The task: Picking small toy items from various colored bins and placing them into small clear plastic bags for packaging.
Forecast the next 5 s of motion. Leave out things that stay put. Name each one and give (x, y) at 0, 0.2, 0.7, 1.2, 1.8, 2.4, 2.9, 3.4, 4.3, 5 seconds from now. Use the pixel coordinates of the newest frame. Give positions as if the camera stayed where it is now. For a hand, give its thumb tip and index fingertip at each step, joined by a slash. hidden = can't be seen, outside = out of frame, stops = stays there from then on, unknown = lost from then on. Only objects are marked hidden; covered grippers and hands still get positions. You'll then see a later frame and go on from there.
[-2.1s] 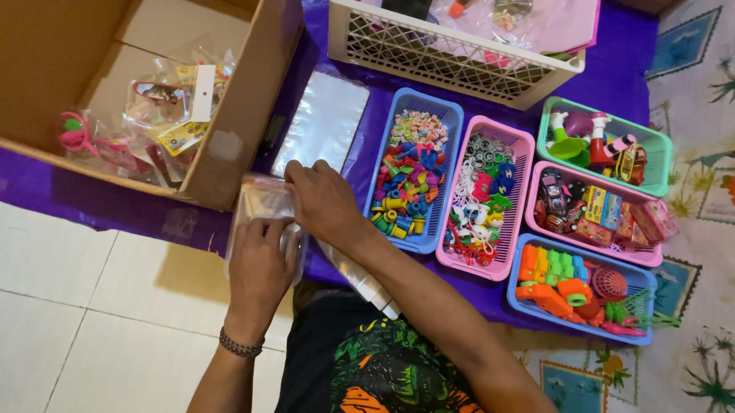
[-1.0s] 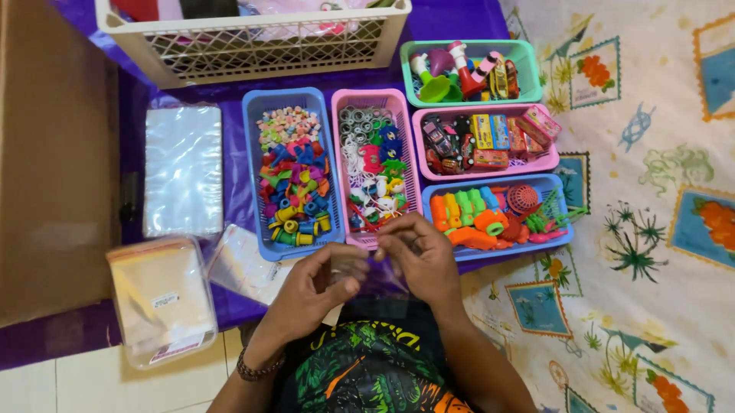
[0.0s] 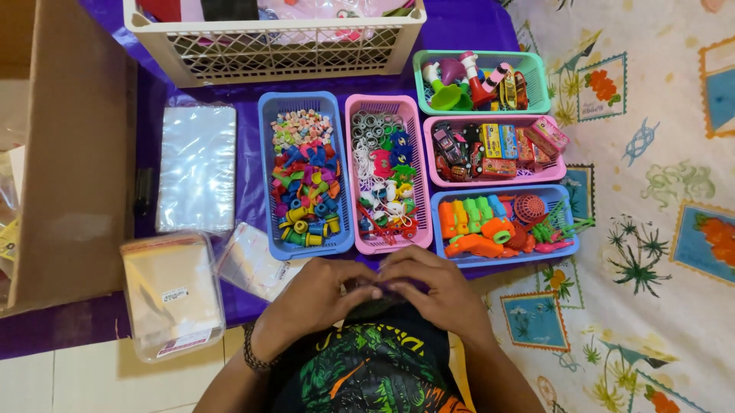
small clear plastic bag: (380, 291) (385, 276) (411, 261) (399, 242) (389, 223) (396, 226) (398, 240) (396, 228) (384, 228) (387, 235)
pink and black toy car: (448, 145) (448, 145) (448, 145) (448, 145) (448, 145) (448, 145) (448, 145) (448, 145) (430, 239) (404, 233)
left hand: (381, 295)/(383, 281) (371, 281)/(369, 254) (401, 290)/(401, 228) (387, 247)/(401, 224) (387, 242)/(401, 222) (387, 243)/(403, 233) (377, 235)/(390, 206) (378, 227)/(382, 203) (369, 227)/(370, 201) (395, 241)/(382, 201)
right hand: (388, 282)/(378, 280) (404, 266)/(408, 261) (415, 253)/(434, 246) (417, 242)/(418, 233) (415, 244)/(413, 246) (419, 251)/(408, 245) (400, 261)/(409, 233) (442, 228)/(437, 220) (439, 254)/(441, 233) (415, 243)/(424, 229)

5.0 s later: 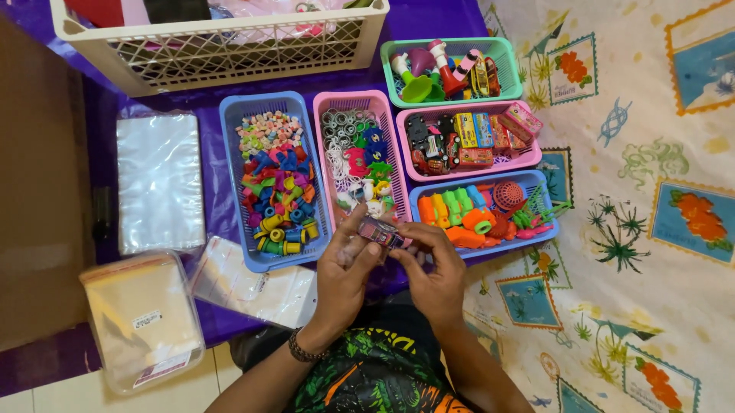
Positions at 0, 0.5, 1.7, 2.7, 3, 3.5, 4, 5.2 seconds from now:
small clear plastic bag: (363, 239) (356, 234) (387, 221) (395, 233) (394, 233) (396, 229) (392, 224) (363, 221)
pink and black toy car: (381, 234) (347, 230) (376, 234) (389, 241) (391, 240) (390, 237) (379, 237) (371, 237)
left hand: (372, 244)/(356, 203) (380, 242)/(372, 206) (364, 249)/(360, 232) (380, 250)/(374, 227) (381, 249)/(377, 222) (380, 250)/(372, 223) (379, 248)/(370, 219) (351, 226)/(348, 220)
right hand: (393, 244)/(400, 230) (386, 246)/(372, 227) (428, 247)/(453, 213) (405, 266)/(414, 232) (396, 265)/(406, 233) (398, 261)/(408, 238) (401, 261)/(406, 222) (389, 246)/(392, 213)

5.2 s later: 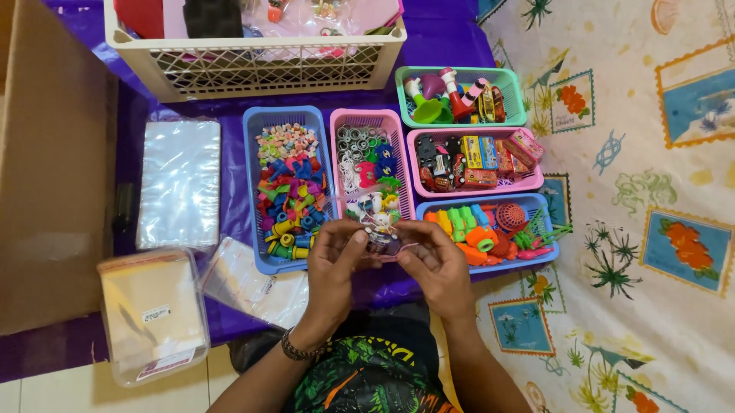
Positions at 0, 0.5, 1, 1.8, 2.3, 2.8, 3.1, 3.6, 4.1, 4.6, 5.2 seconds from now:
small clear plastic bag: (374, 227) (379, 236) (381, 234) (381, 237) (377, 237) (383, 230) (385, 228) (385, 231) (383, 234) (387, 230) (392, 228)
pink and black toy car: (382, 242) (385, 240) (389, 245) (390, 255) (386, 251) (391, 248) (393, 247) (388, 254) (387, 252) (393, 243) (397, 248)
left hand: (363, 231)/(359, 226) (372, 241)/(364, 234) (367, 243)/(371, 232) (376, 252)/(362, 222) (369, 245)/(359, 229) (370, 244)/(366, 227) (377, 248)/(374, 238) (371, 240)/(380, 237) (369, 241)/(371, 230) (390, 258)/(376, 229) (380, 246)/(386, 228)
right hand: (398, 252)/(401, 221) (411, 248)/(420, 223) (415, 248)/(418, 233) (412, 247)/(406, 240) (403, 256)/(405, 239) (421, 246)/(418, 236) (419, 247)/(418, 238) (417, 245)/(410, 238) (407, 257)/(406, 236) (415, 252)/(420, 236) (428, 245)/(422, 238)

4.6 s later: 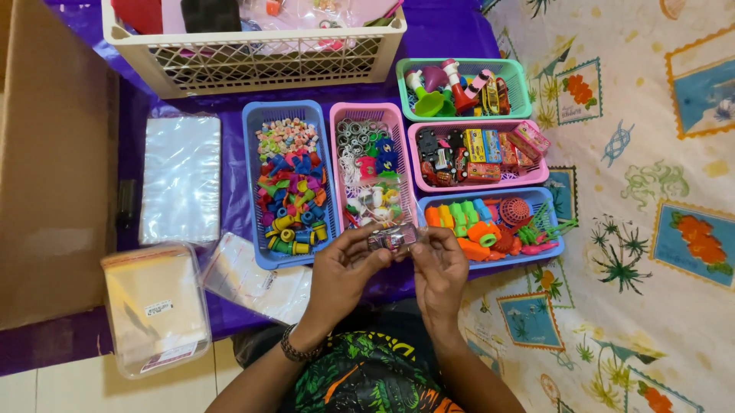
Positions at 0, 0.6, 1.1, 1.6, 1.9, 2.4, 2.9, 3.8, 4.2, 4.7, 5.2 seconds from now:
small clear plastic bag: (388, 225) (393, 223) (389, 227) (389, 230) (394, 234) (395, 246) (390, 262) (388, 278) (391, 282) (388, 281) (385, 281)
pink and black toy car: (394, 239) (398, 243) (393, 247) (391, 250) (394, 253) (395, 263) (384, 278) (383, 291) (386, 302) (382, 295) (378, 294)
left hand: (391, 253)/(377, 224) (379, 241)/(387, 223) (376, 236)/(380, 230) (376, 232)/(383, 230) (379, 235)/(385, 236) (379, 238)/(382, 215) (394, 240)/(392, 233) (405, 257)/(403, 246) (405, 269)/(410, 247) (400, 262)/(401, 246) (393, 262)/(395, 245)
right hand: (417, 248)/(422, 231) (430, 241)/(425, 234) (421, 236)/(415, 241) (422, 233)/(416, 233) (428, 233)/(426, 215) (422, 227)/(419, 222) (397, 239)/(405, 194) (396, 242)/(395, 235) (416, 226)/(412, 232) (401, 246)/(403, 237) (394, 240)/(394, 240)

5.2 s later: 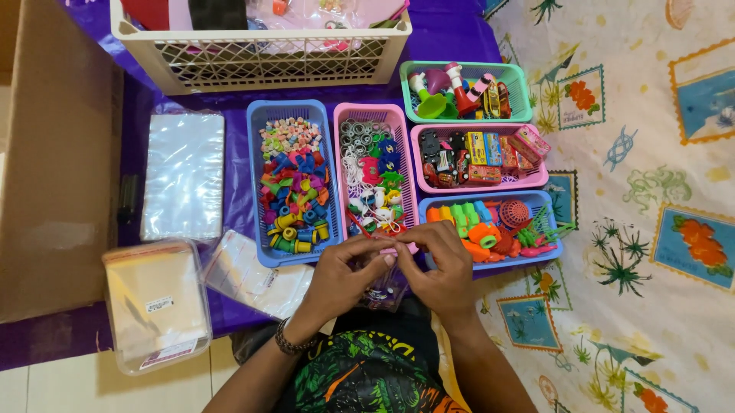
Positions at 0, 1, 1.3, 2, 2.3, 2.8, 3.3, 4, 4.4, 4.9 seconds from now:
small clear plastic bag: (386, 280) (383, 276) (381, 276) (378, 275) (366, 261) (360, 254) (352, 249) (336, 243) stops
pink and black toy car: (379, 294) (376, 289) (376, 290) (373, 290) (361, 276) (358, 268) (350, 264) (335, 258) stops
left hand: (394, 261)/(397, 245) (391, 254)/(391, 238) (390, 257)/(392, 240) (387, 256)/(389, 243) (372, 245)/(373, 227) (347, 232)/(357, 226) (333, 225)/(345, 217) (314, 221)/(325, 219) stops
right hand: (396, 240)/(396, 240) (400, 240)/(399, 235) (395, 240)/(395, 240) (419, 221)/(416, 224) (458, 222)/(461, 227) (388, 320)/(363, 305) (402, 298)/(392, 297) (393, 308)/(383, 300) (378, 311)/(388, 264) (399, 299)/(379, 278)

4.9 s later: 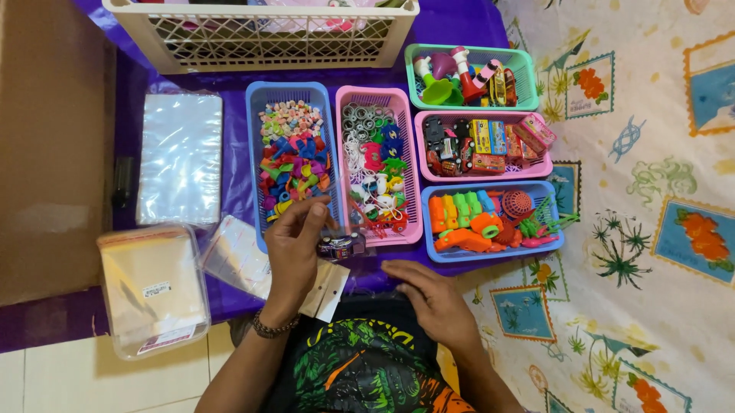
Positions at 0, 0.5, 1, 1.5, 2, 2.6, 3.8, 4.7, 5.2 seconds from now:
small clear plastic bag: (341, 232) (378, 256) (380, 255) (383, 249) (383, 238) (394, 251) (417, 259) (398, 246) (379, 257)
pink and black toy car: (341, 245) (371, 271) (374, 273) (377, 264) (381, 248) (391, 264) (411, 263) (388, 252) (371, 269)
left hand: (320, 209)/(331, 202) (377, 234)/(381, 225) (373, 237)/(381, 221) (366, 235)/(369, 218) (352, 222)/(362, 219) (365, 228)/(366, 218) (363, 240)/(383, 263) (381, 256)/(380, 232) (372, 261)/(366, 219)
right hand: (402, 287)/(383, 265) (403, 242)/(403, 220) (409, 227)/(409, 220) (418, 233)/(411, 209) (417, 225)/(417, 218) (437, 226)/(436, 217) (480, 246)/(480, 263) (402, 269)/(436, 172) (397, 254)/(421, 217)

